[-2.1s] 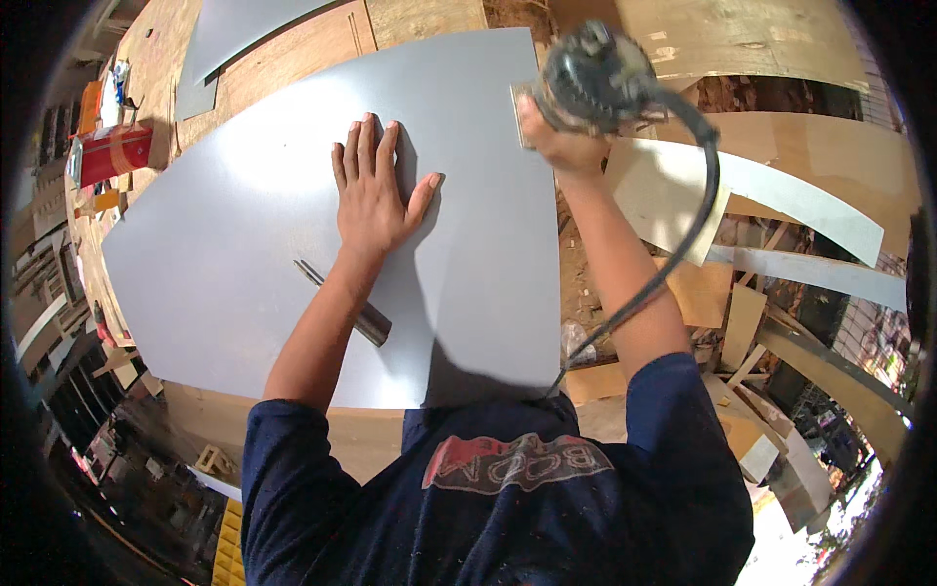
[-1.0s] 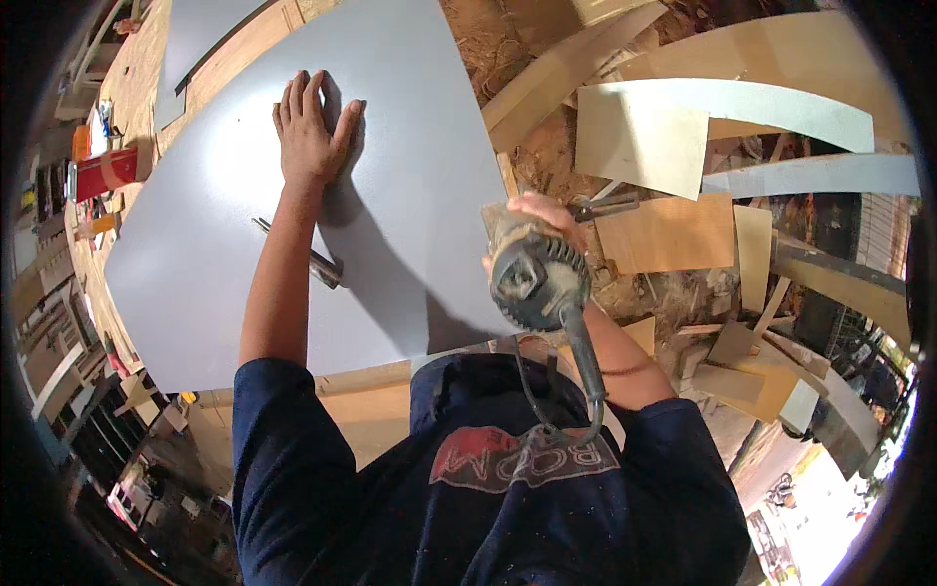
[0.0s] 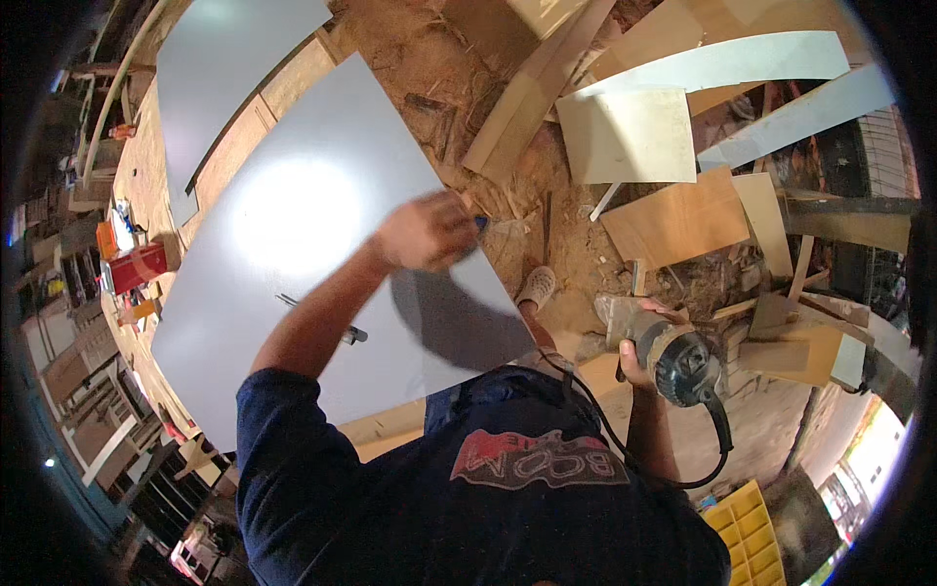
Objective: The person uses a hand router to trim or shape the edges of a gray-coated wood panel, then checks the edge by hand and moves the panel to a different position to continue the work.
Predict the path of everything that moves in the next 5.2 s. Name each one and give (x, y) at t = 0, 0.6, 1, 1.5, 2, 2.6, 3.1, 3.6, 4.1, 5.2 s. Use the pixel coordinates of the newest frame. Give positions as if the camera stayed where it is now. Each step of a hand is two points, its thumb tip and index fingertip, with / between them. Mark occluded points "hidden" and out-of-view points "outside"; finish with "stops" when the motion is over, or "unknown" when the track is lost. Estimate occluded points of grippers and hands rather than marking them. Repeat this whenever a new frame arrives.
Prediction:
black corded hand router: (671, 356) (677, 370) (676, 370) (680, 382) (622, 380) (562, 380) (545, 336) (532, 243) (572, 416) (485, 464)
left hand: (463, 248)/(468, 234) (357, 92)/(371, 77) (467, 280)/(479, 264) (518, 342)/(521, 329) (445, 286)/(431, 269) (424, 276)/(387, 253) unknown
right hand: (623, 339)/(660, 309) (626, 348)/(667, 318) (629, 357)/(673, 327) (635, 371)/(674, 341) (583, 382)/(610, 345) (523, 374)/(541, 338) (502, 338)/(519, 292) (502, 270)/(507, 222) (558, 352)/(549, 331) (462, 468)/(484, 448)

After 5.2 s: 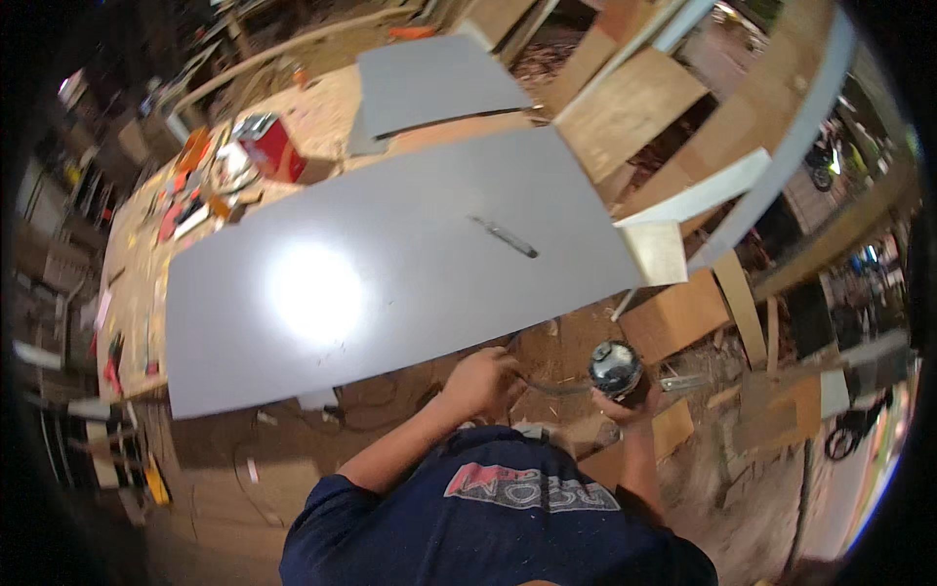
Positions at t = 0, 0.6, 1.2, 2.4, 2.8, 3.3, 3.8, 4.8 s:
black corded hand router: (616, 372) (475, 514) (459, 560) (170, 499) (171, 458) (163, 427) (162, 422) (181, 408)
left hand: (519, 379)/(517, 369) (540, 547)/(556, 540) (265, 398)/(270, 398) (150, 493)/(161, 494) (180, 385)/(189, 369) (203, 360)/(208, 321) stops
right hand: (592, 389)/(614, 356) (453, 536)/(478, 504) (419, 544)/(446, 539) (184, 489)/(193, 487) (172, 458)/(181, 449) (170, 425)/(176, 421) (170, 418)/(176, 418) (177, 398)/(184, 407)

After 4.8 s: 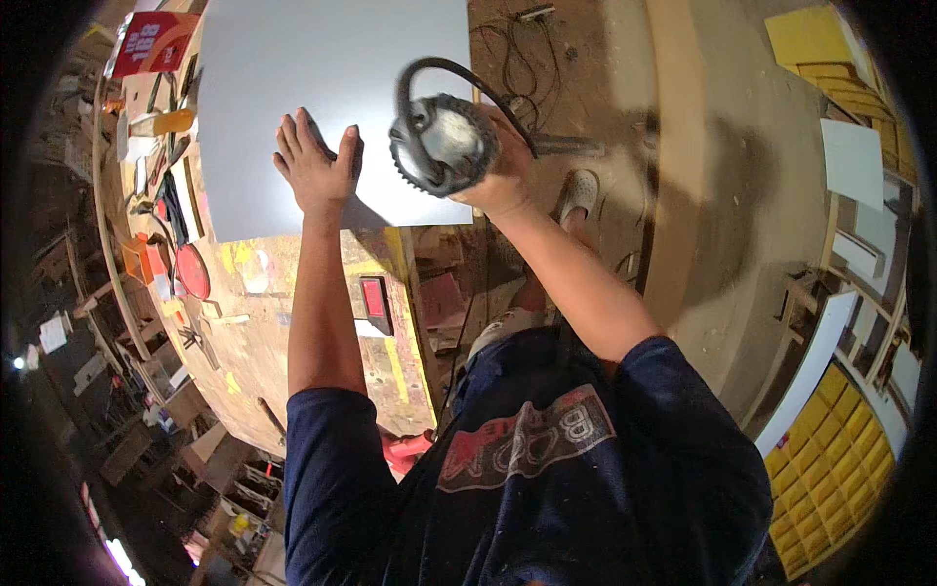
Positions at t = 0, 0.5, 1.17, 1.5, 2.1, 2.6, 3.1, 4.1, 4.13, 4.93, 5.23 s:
black corded hand router: (445, 145) (417, 68) (394, 31) (389, 23) outside outside outside outside outside outside outside
right hand: (421, 164)/(442, 119) (405, 106)/(438, 58) (398, 68)/(429, 24) (398, 65)/(427, 21) (404, 22)/outside outside outside outside outside outside outside

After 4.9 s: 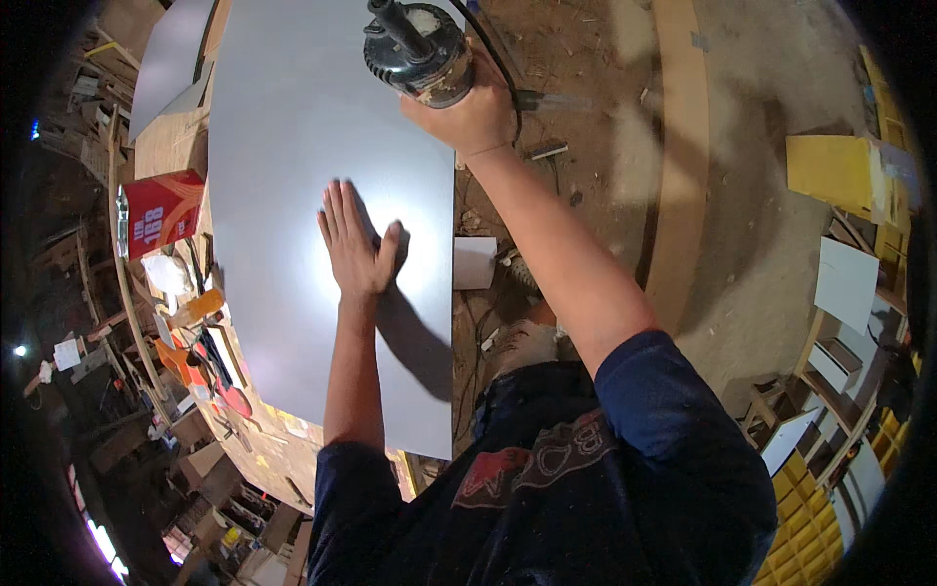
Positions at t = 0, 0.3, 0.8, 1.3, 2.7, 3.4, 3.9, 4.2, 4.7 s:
black corded hand router: (419, 56) (417, 29) outside outside outside outside outside outside outside
left hand: (396, 221)/(343, 184) (381, 96)/(333, 69) (378, 72)/(332, 45) (375, 82)/(328, 51) (379, 80)/(330, 55) (445, 88)/(390, 43) (464, 89)/(424, 41) (428, 51)/(390, 15) (357, 16)/outside
right hand: (399, 93)/(437, 60) (400, 66)/(435, 33) (406, 11)/outside outside outside outside outside outside outside

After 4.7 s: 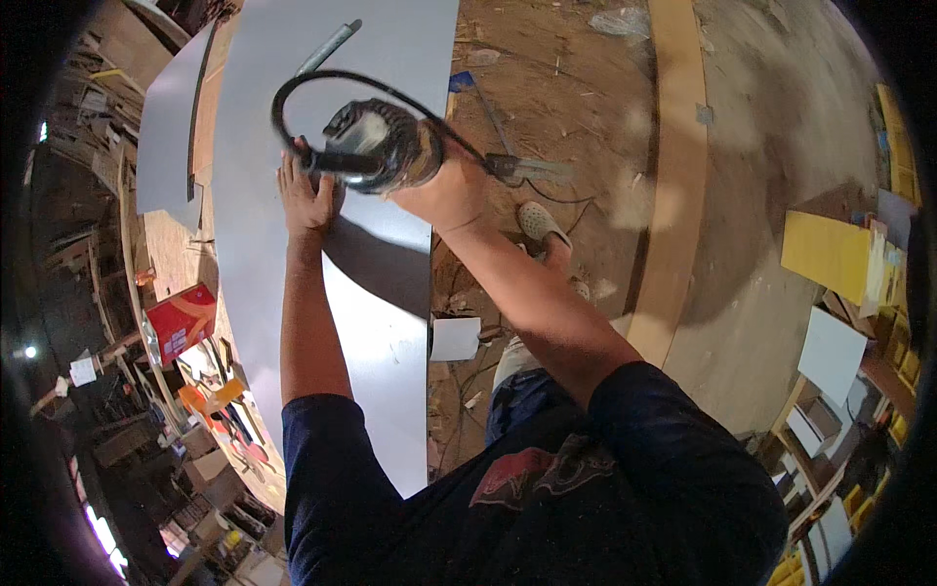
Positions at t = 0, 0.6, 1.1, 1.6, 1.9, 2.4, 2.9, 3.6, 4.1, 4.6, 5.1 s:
black corded hand router: (385, 146) (391, 176) (396, 92) (400, 24) outside outside outside outside outside (644, 17) (667, 42)
right hand: (376, 164)/(409, 133) (384, 186)/(418, 156) (385, 126)/(421, 87) (394, 55)/(433, 29) (399, 25)/(437, 3) outside outside outside outside (603, 7)/(616, 5) (621, 39)/(628, 24)

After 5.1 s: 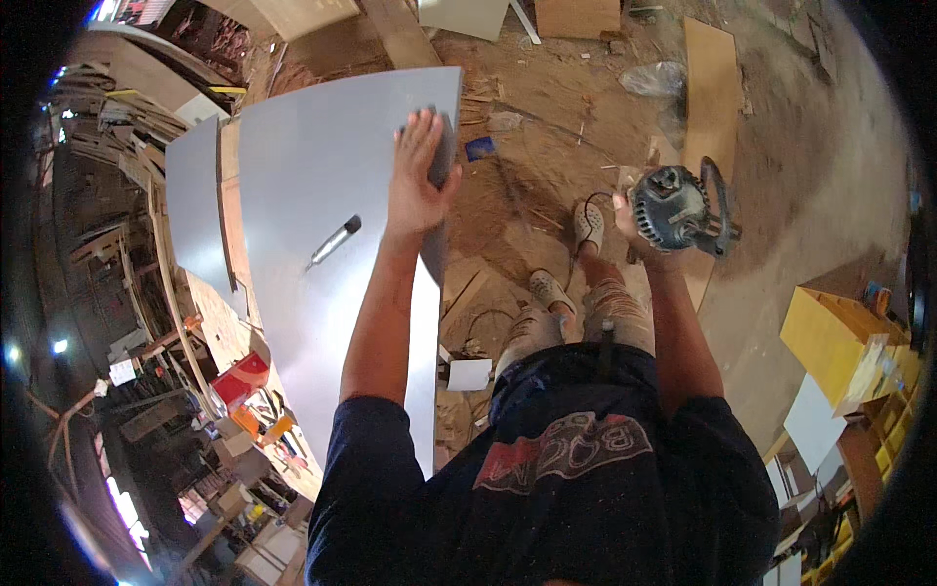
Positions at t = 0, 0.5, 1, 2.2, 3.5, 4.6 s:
black corded hand router: (669, 208) (627, 344) (586, 447) (487, 536) (423, 537) (416, 500)
left hand: (454, 168)/(440, 119) (439, 398)/(425, 373) (435, 465)/(429, 458) (436, 517)/(433, 517) (389, 474)/(356, 461) (376, 462)/(345, 451)
right hand: (618, 202)/(632, 178) (574, 332)/(600, 320) (537, 438)/(551, 430) (464, 524)/(470, 520) (425, 533)/(425, 529) (413, 499)/(419, 500)

